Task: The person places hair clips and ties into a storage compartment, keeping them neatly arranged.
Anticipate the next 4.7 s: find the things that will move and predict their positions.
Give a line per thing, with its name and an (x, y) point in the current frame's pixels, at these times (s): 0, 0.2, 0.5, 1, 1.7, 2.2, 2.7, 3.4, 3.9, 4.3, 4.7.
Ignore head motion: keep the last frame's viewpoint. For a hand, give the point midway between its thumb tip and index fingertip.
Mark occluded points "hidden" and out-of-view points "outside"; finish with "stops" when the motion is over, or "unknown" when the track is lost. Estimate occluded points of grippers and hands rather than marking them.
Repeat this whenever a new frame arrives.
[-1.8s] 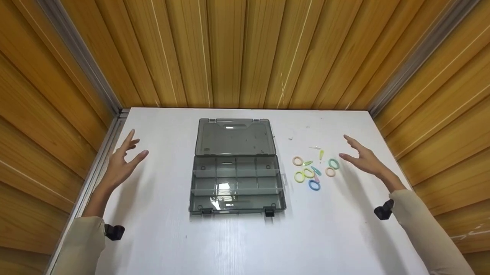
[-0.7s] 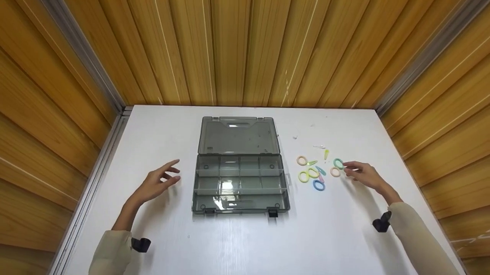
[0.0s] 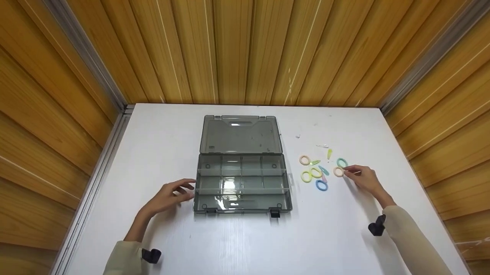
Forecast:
peach hair tie: (338, 172) (338, 172) (336, 173) (336, 175) (329, 170) (310, 167) (286, 166) (259, 168) (247, 172) (233, 178) (218, 180)
right hand: (349, 173) (347, 173) (344, 173) (342, 174) (336, 169) (317, 164) (293, 166) (266, 167) (253, 172) (239, 177) (225, 179)

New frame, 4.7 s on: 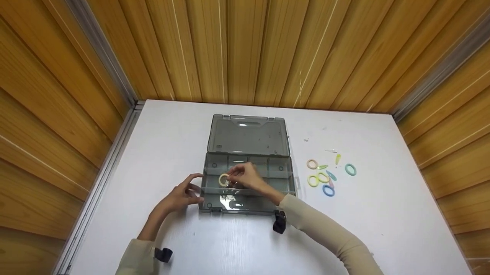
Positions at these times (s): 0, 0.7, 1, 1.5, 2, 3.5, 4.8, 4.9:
peach hair tie: (224, 180) (211, 186) stops
mint green hair tie: (351, 170) (351, 170) (351, 170) (351, 170) (351, 170) (351, 169) (345, 164) (338, 163)
right hand: (231, 180) (218, 184) (218, 185) (219, 184) (245, 166) (360, 170) (352, 163) (346, 162)

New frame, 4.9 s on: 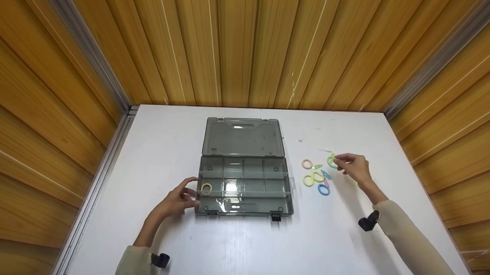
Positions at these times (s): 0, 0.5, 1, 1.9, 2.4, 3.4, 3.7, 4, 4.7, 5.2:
mint green hair tie: (332, 162) (291, 164) (255, 172) (228, 185) (222, 186) stops
right hand: (339, 161) (298, 163) (261, 172) (235, 185) (229, 188) (231, 187) (250, 175) (282, 166) (326, 173) (325, 177)

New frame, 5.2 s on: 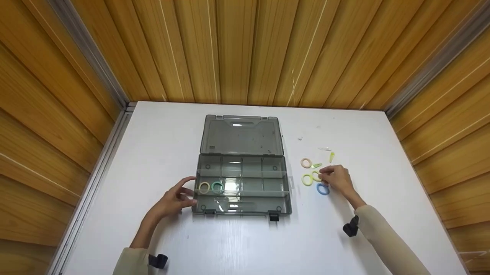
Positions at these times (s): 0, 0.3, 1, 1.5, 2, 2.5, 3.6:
yellow hair tie: (317, 176) (318, 177) (313, 170) (284, 177) (259, 181) (245, 183) (232, 188)
right hand: (325, 176) (325, 176) (320, 170) (291, 175) (266, 181) (251, 184) (240, 187)

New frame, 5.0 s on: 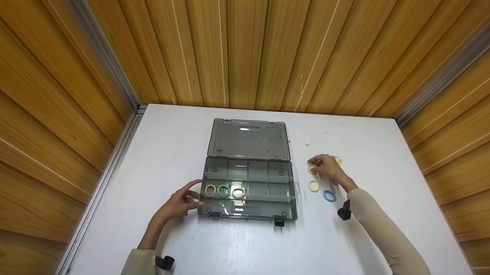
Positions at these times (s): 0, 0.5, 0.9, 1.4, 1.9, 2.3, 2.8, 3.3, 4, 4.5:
peach hair tie: (312, 169) (311, 172) (307, 169) (294, 175) (279, 187) (270, 188) (257, 190) stops
right hand: (314, 168) (315, 169) (313, 167) (299, 174) (285, 187) (276, 189) (265, 191) (263, 192) (272, 185) (308, 175)

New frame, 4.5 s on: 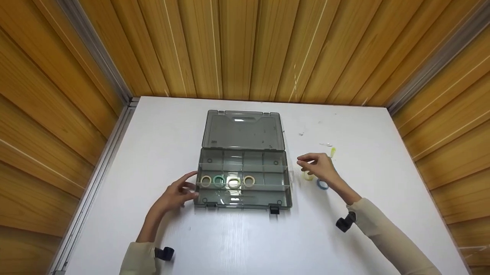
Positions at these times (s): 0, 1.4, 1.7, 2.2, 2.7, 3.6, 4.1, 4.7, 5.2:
yellow hair tie: (309, 175) (309, 176) (306, 171) (285, 164) (269, 177) (264, 180) stops
right hand: (302, 163) (314, 173) (312, 167) (292, 161) (275, 176) (271, 180) (270, 179) (293, 172) (328, 179)

